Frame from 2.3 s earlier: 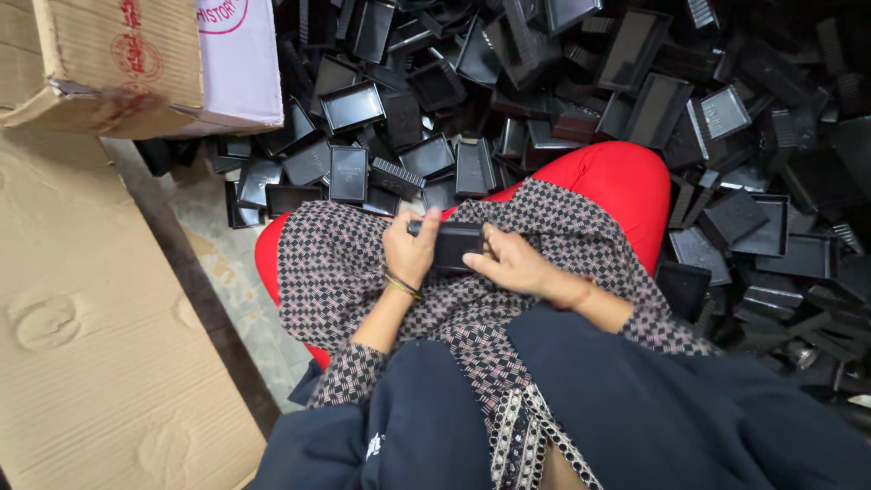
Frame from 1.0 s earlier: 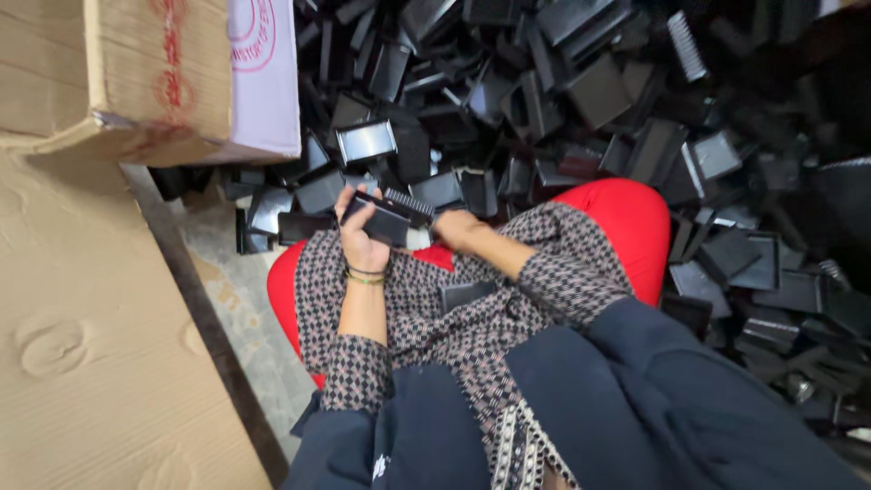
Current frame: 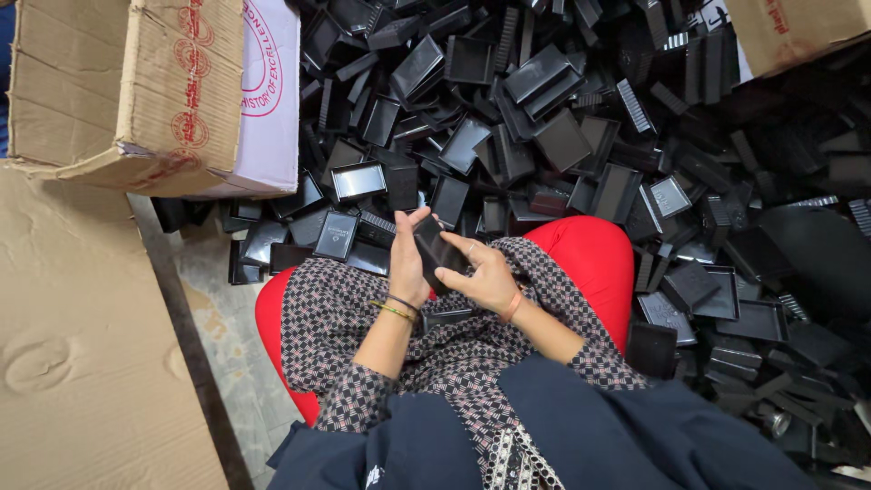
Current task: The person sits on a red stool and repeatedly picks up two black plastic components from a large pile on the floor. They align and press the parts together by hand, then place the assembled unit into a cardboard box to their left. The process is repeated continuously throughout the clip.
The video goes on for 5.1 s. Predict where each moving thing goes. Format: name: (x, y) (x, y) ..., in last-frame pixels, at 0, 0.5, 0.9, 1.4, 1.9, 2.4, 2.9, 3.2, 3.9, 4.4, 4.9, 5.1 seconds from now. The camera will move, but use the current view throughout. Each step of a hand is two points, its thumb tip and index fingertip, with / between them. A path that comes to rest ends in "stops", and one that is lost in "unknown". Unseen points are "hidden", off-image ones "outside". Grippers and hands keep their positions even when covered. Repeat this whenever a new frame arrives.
black plastic case: (446, 317) (446, 317) (446, 317) (446, 317) (446, 317) (446, 317) (446, 317) (446, 317) (417, 280) (121, 316) hidden hidden
black plastic case half: (434, 255) (441, 263) (454, 332) (442, 324) (442, 324) (442, 324) (442, 324) (433, 304) (413, 259) (118, 341) hidden hidden
black plastic case half: hidden hidden (450, 202) (457, 193) (442, 218) (440, 233) (429, 245) (495, 214) (488, 231) (133, 343) hidden hidden
black plastic case half: hidden hidden hidden (393, 223) (420, 263) (421, 241) hidden hidden hidden hidden hidden hidden
black plastic case half: hidden hidden hidden hidden hidden hidden hidden hidden hidden (405, 233) (410, 231) (414, 256)
left hand: (394, 218)/(426, 211) (439, 251)/(432, 221) (459, 333)/(438, 305) (413, 233)/(393, 230) (408, 216)/(431, 224) (397, 208)/(412, 203) (437, 234)/(423, 201) (473, 305)/(459, 291) (420, 280)/(411, 260) (224, 339)/(174, 317) (270, 263)/(254, 262) (396, 232)/(400, 235)
right hand: (441, 273)/(444, 234) (464, 270)/(457, 256) (450, 250)/(449, 245) (431, 224)/(433, 220) (467, 207)/(458, 206) (437, 253)/(442, 214) (452, 251)/(443, 236) (517, 228)/(515, 216) (506, 251)/(505, 232) (454, 264)/(456, 251) (424, 253)/(428, 238) (426, 278)/(427, 256)

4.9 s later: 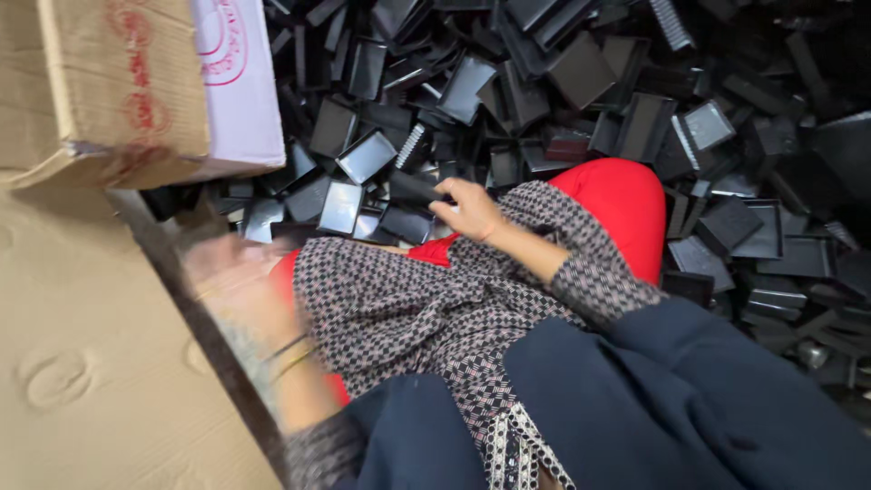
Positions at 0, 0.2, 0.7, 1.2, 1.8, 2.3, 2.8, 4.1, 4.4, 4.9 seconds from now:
black plastic case half: (415, 189) (422, 216) (391, 225) (433, 222) (444, 214) (436, 225) hidden hidden hidden hidden
black plastic case half: hidden hidden (476, 146) (446, 192) (451, 209) hidden hidden hidden hidden hidden
black plastic case half: hidden hidden hidden hidden hidden hidden hidden (447, 213) (422, 215) (432, 224)
shiny black plastic tray: hidden hidden (637, 129) (637, 129) (637, 129) (637, 129) (637, 129) (637, 129) (520, 76) hidden
left hand: (272, 245)/(255, 245) (399, 192)/(405, 193) (376, 204)/(372, 188) (407, 176)/(436, 181) (391, 182)/(421, 162) (438, 221)/(421, 178) (251, 251)/(226, 245) (436, 185)/(468, 197) (414, 197)/(410, 180) (417, 192)/(421, 189)
right hand: (432, 211)/(434, 195) (437, 240)/(436, 217) (471, 152)/(473, 149) (453, 220)/(440, 191) (446, 249)/(458, 209) (459, 232)/(450, 214) (486, 197)/(488, 169) (464, 226)/(456, 213) (511, 88)/(527, 63) (530, 99)/(554, 42)

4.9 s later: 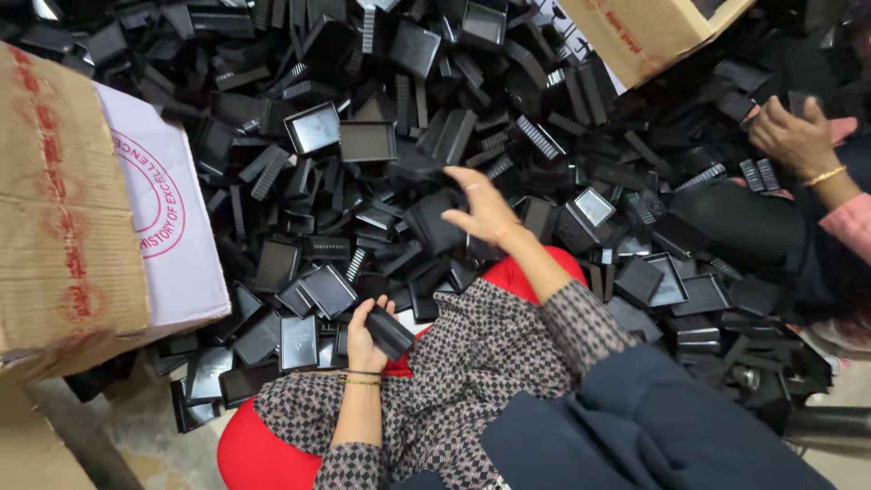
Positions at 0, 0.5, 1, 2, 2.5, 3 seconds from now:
black plastic case half: (388, 331) (389, 330) (395, 317) (348, 329) outside hidden
black plastic case half: hidden (488, 199) (404, 276) (350, 325) hidden hidden
black plastic case half: hidden hidden hidden (414, 259) (414, 259) (359, 330)
left hand: (367, 302)/(371, 299) (376, 294)/(379, 287) (351, 268)/(385, 257) (301, 331)/(327, 331) (196, 410)/(166, 421) (349, 331)/(322, 299)
right hand: (452, 205)/(460, 160) (465, 210)/(471, 196) (412, 303)/(406, 265) (384, 339)/(378, 314) (419, 259)/(417, 239) (379, 319)/(378, 313)

